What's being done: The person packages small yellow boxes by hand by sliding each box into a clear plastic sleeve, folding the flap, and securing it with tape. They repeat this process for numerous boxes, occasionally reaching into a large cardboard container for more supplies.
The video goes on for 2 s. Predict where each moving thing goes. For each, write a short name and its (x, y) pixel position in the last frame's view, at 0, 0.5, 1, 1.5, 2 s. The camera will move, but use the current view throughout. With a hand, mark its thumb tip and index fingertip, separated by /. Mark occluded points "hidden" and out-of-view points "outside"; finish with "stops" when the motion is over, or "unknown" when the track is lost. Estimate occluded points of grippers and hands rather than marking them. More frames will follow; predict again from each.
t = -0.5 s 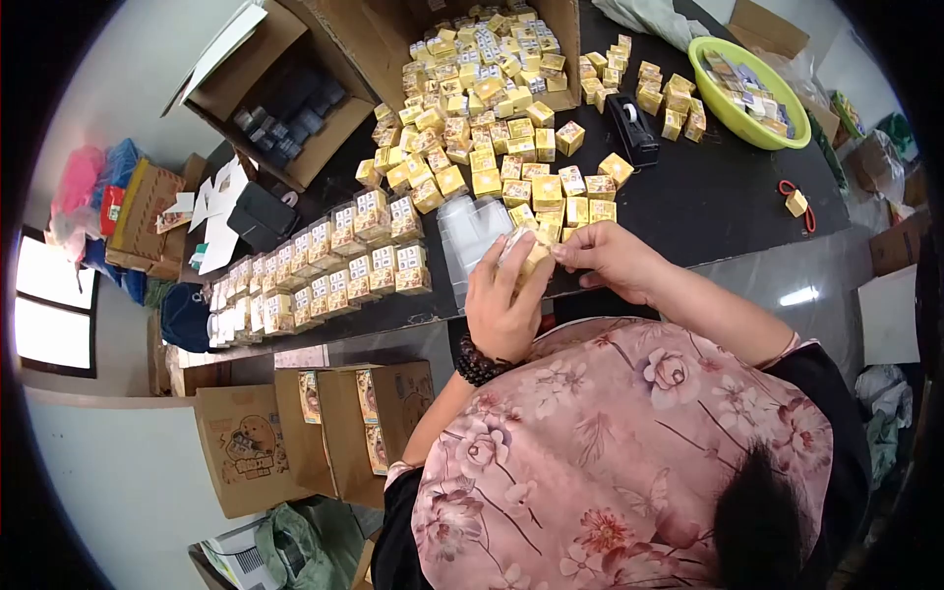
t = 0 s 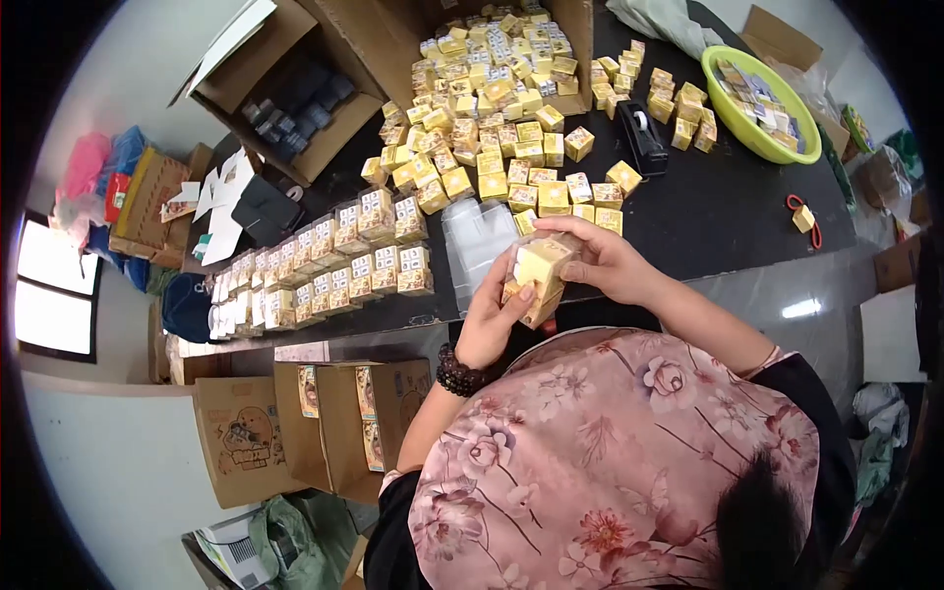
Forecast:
clear plastic pack of yellow boxes: (537, 276) (404, 210) stops
empty clear plastic sleeve: hidden hidden (489, 248) (542, 284) (544, 298)
left hand: (530, 287)/(510, 240) (441, 206)/(413, 195) (497, 256)/(470, 234) (544, 294)/(536, 282) (552, 334)/(558, 327)
right hand: (557, 272)/(538, 222) (583, 238)/(574, 218) (565, 233)/(555, 229) (564, 283)/(553, 276) (578, 309)/(554, 283)

